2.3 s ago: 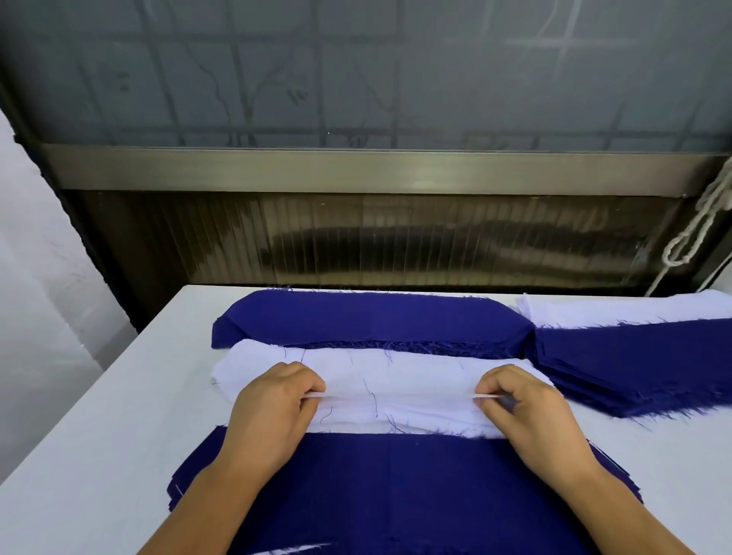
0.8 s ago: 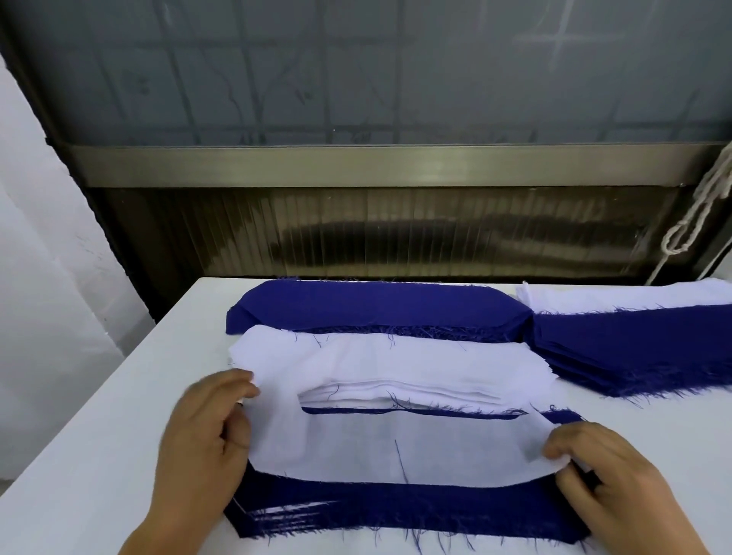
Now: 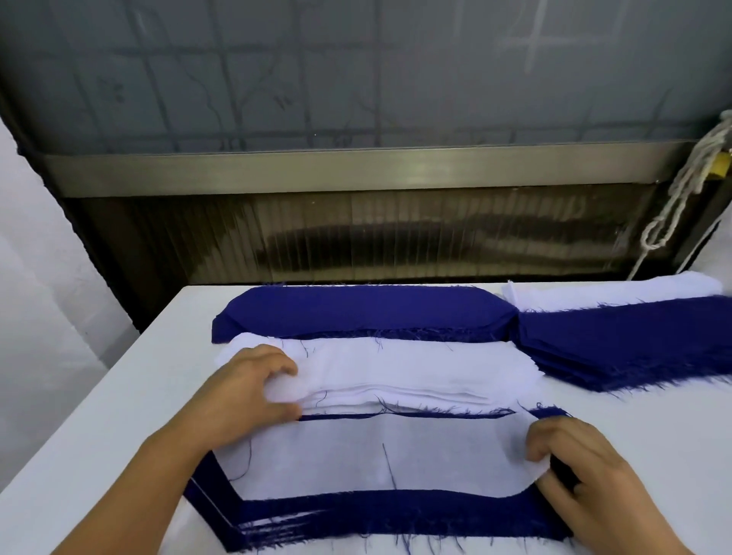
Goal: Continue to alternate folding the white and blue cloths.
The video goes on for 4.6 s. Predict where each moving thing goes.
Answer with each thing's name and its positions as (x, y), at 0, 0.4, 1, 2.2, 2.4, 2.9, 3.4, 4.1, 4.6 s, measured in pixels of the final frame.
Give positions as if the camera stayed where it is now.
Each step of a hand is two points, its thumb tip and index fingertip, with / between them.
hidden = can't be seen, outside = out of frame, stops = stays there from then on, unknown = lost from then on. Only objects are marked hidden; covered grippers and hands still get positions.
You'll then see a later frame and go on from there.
white cloth piece: (380, 364) (380, 364) (380, 364) (380, 364) (380, 364) (380, 364) (377, 361) (390, 421) (395, 461)
left hand: (300, 407)/(299, 374) (303, 400)/(303, 367) (339, 544)/(355, 496) (341, 535)/(354, 502) (346, 503)/(348, 466) (327, 392)/(331, 356) (306, 388)/(316, 388) (286, 431)/(291, 439) (286, 487)/(300, 494)
right hand: (536, 456)/(535, 461) (532, 450)/(527, 441) (615, 477)/(554, 441) (495, 483)/(482, 469) (494, 470)/(492, 464) (455, 392)/(446, 370) (464, 383)/(462, 386) (526, 426)/(511, 424) (547, 467)/(531, 478)

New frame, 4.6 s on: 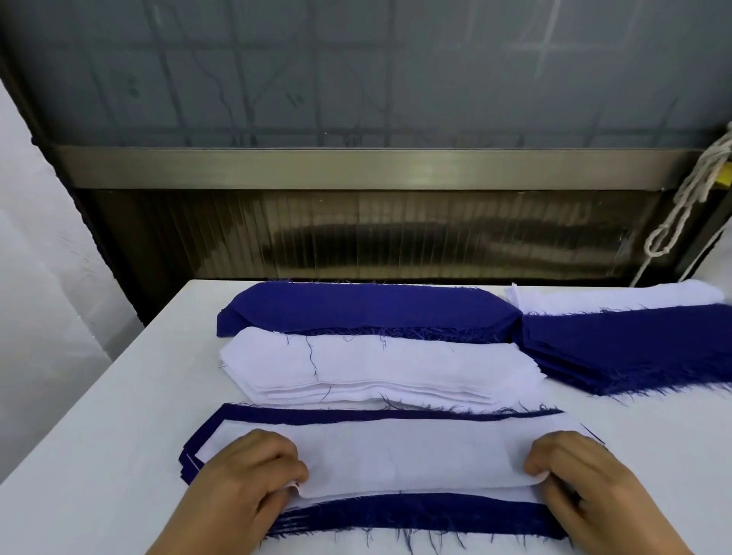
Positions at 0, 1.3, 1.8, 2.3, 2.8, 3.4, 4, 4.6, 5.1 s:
blue cloth piece: (369, 307) (369, 307) (369, 307) (371, 309) (373, 321) (383, 417) (394, 454) (396, 459) (397, 460)
left hand: (291, 478)/(305, 485) (332, 322)/(336, 297) (325, 324)/(334, 295) (318, 338)/(324, 332) (290, 357)/(303, 342) (286, 424)/(282, 424) (276, 485)/(281, 476) (293, 506)/(285, 495) (310, 459)/(308, 460)
right hand: (549, 466)/(532, 476) (465, 335)/(459, 315) (464, 323)/(454, 314) (466, 337)/(461, 332) (480, 363)/(473, 355) (526, 439)/(510, 432) (541, 469)/(520, 469) (532, 480)/(525, 478) (489, 436)/(497, 442)

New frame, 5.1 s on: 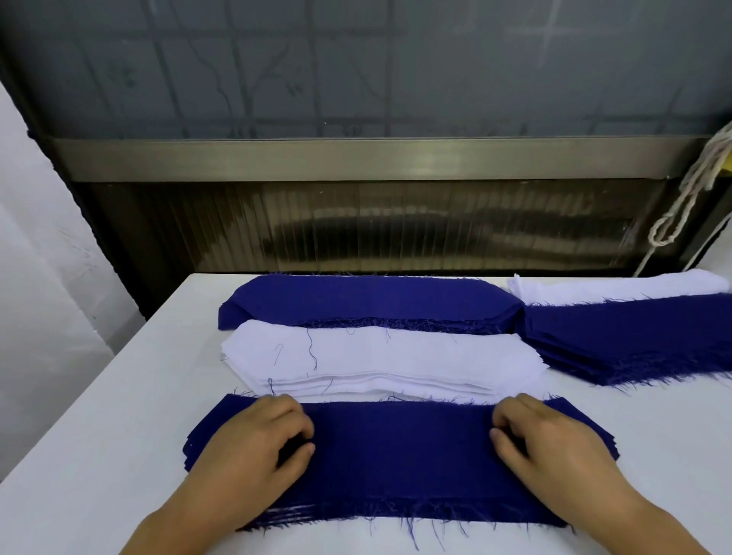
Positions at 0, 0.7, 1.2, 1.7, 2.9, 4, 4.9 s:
blue cloth piece: (372, 299) (372, 299) (372, 299) (372, 300) (395, 413) (400, 456) (394, 452)
left hand: (313, 449)/(310, 451) (324, 312)/(325, 282) (317, 331)/(325, 314) (325, 326)/(324, 323) (272, 428)/(282, 417) (324, 457)/(326, 448) (348, 371)/(352, 339)
right hand: (491, 426)/(499, 432) (454, 318)/(449, 294) (464, 314)/(456, 312) (461, 326)/(458, 322) (531, 423)/(522, 431) (489, 465)/(481, 452) (461, 384)/(452, 361)

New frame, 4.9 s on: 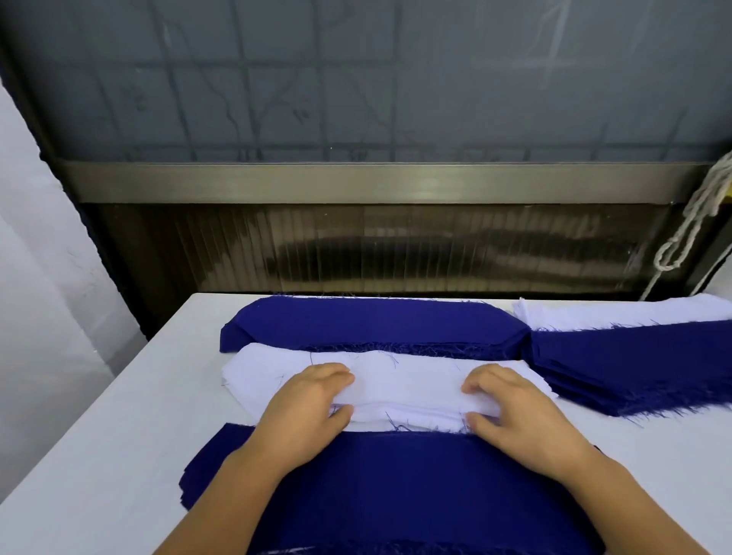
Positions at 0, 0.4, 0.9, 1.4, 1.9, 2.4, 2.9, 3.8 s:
white cloth piece: (390, 379) (389, 378) (389, 375) (395, 396) (401, 474) (404, 483) (402, 482) (403, 490)
left hand: (352, 399)/(356, 365) (339, 400)/(345, 397) (325, 395)/(331, 393) (287, 406)/(294, 403) (283, 492)/(286, 499) (315, 513)/(301, 515) (318, 469)/(321, 475) (293, 370)/(285, 350)
right hand: (469, 414)/(459, 390) (479, 400)/(470, 402) (487, 398)/(480, 403) (519, 419)/(515, 430) (549, 497)/(534, 503) (536, 518)/(533, 513) (526, 472)/(543, 482) (463, 411)/(456, 387)

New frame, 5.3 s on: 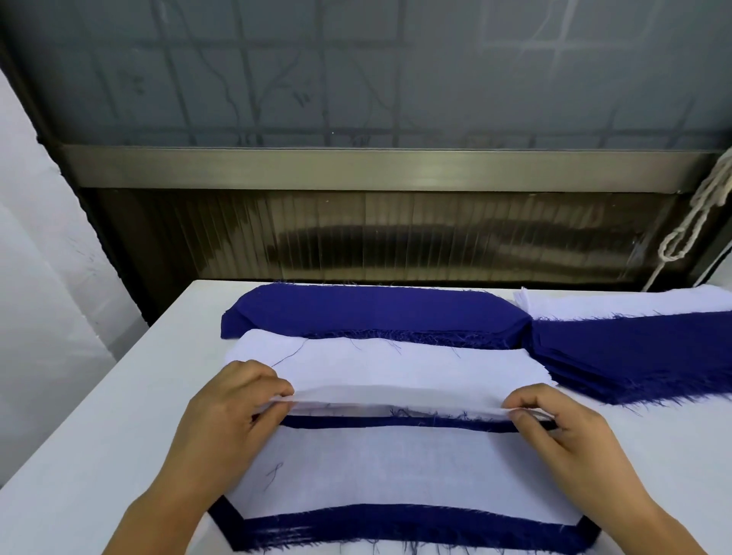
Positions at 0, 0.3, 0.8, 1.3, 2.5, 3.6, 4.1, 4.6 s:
white cloth piece: (395, 395) (402, 450) (401, 463) (402, 464) (397, 474) (397, 474) (397, 474) hidden
blue cloth piece: (376, 309) (376, 309) (376, 309) (376, 309) (376, 309) (386, 368) (408, 443) (405, 466)
left hand: (288, 397)/(289, 395) (282, 465)/(289, 463) (258, 486)/(284, 477) (289, 480)/(288, 490) (326, 325)/(332, 299) (268, 396)/(293, 369) (259, 468)/(278, 453) (253, 488)/(272, 476)
right hand: (513, 414)/(503, 415) (537, 463)/(518, 467) (536, 486)/(516, 493) (515, 492)/(522, 503) (480, 330)/(469, 318) (508, 396)/(503, 394) (564, 472)/(546, 467) (562, 481)/(542, 490)

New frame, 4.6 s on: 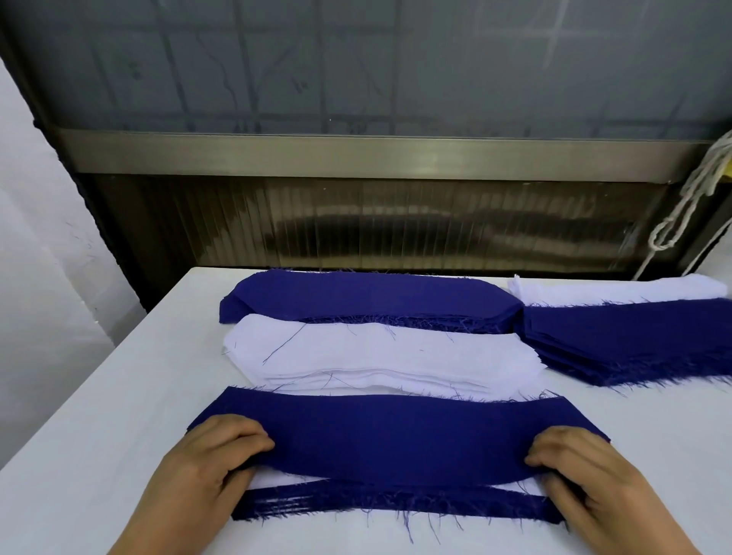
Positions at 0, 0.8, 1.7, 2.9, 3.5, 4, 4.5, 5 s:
blue cloth piece: (398, 439) (395, 446) (395, 463) stops
blue cloth piece: (372, 295) (372, 295) (372, 295) (373, 294) (377, 356) (396, 425) (399, 438) (397, 433)
left hand: (253, 460)/(271, 450) (257, 450)/(256, 460) (331, 310)/(325, 275) (319, 323)/(326, 318) (293, 388)/(304, 370) (269, 442)/(287, 432) (262, 471)/(281, 458) (268, 466)/(281, 457)
right hand: (546, 451)/(528, 462) (542, 454)/(538, 455) (465, 318)/(459, 293) (470, 329)/(465, 324) (489, 395)/(487, 392) (539, 432)/(524, 436) (542, 452)/(533, 463) (568, 467)/(558, 446)

